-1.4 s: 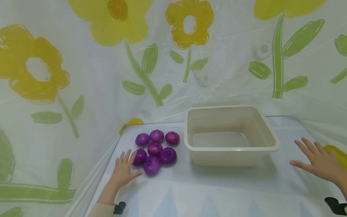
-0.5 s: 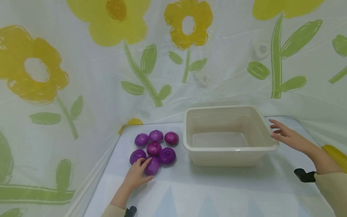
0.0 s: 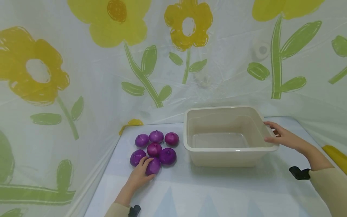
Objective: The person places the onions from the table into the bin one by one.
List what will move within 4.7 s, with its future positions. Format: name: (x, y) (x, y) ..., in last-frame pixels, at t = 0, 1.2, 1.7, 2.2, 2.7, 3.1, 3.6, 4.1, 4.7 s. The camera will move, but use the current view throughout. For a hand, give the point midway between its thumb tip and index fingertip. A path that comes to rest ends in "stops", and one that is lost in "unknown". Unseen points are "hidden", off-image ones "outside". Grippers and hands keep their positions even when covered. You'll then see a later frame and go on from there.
light purple onion: (152, 166) (148, 140) (160, 119) (188, 109) (209, 111) (206, 143) stops
left hand: (152, 168) (149, 140) (160, 120) (188, 109) (209, 110) (212, 111) (196, 110) (173, 122) (171, 147)

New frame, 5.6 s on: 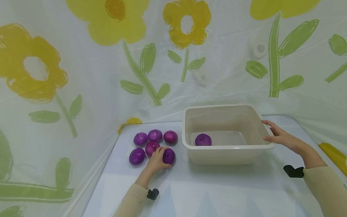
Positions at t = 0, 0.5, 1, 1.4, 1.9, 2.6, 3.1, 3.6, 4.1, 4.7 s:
dark purple onion: (168, 157) (168, 153) (164, 138) (162, 126) (166, 113) (193, 106) (220, 112) (222, 116) (236, 145) hidden
left hand: (168, 157) (167, 153) (163, 139) (161, 127) (165, 112) (193, 104) (220, 111) (223, 114) (219, 113) (184, 112)

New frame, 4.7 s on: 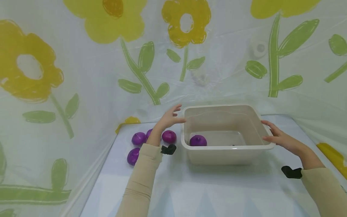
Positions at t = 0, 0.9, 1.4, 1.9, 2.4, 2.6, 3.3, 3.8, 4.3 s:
reddish purple onion: (152, 148) (152, 148) (154, 149) (154, 145) (153, 135) (154, 130) (163, 111) (179, 107) (198, 106)
left hand: (183, 112) (152, 141) (154, 149) (154, 145) (153, 134) (153, 129) (163, 110) (180, 106) (199, 105)

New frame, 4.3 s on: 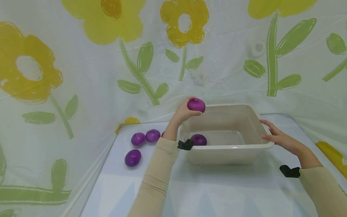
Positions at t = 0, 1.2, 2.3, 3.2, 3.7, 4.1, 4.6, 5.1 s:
reddish purple onion: (196, 106) (236, 139) stops
dark purple onion: (133, 158) (133, 158) (134, 159) (134, 151) (140, 137) (150, 127) (164, 114) (185, 108)
left hand: (197, 105) (181, 110) (134, 155) (133, 151) (140, 137) (150, 126) (165, 113) (186, 106)

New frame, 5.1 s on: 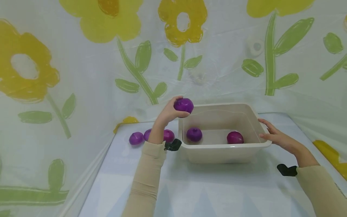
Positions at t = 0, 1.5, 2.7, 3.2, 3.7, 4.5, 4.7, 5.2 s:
dark purple onion: (184, 107) (207, 140) stops
light purple onion: (136, 139) (136, 139) (136, 139) (136, 139) (134, 137) (134, 129) (137, 124) (149, 110)
left hand: (185, 105) (159, 106) (129, 137) (131, 139) (133, 139) (131, 129) (134, 124) (147, 110)

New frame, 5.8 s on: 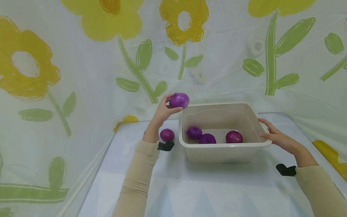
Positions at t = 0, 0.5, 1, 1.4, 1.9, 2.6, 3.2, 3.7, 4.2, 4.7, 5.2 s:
light purple onion: (179, 101) (200, 109) (200, 143) hidden hidden hidden hidden hidden hidden hidden hidden
light purple onion: (145, 134) (145, 134) (145, 134) (145, 134) (145, 134) (145, 134) (151, 132) (150, 129) (152, 118) (159, 108) (177, 101)
left hand: (176, 101) (196, 107) (187, 108) (173, 108) (155, 115) (149, 131) (150, 134) (149, 131) (151, 119) (159, 109) (179, 102)

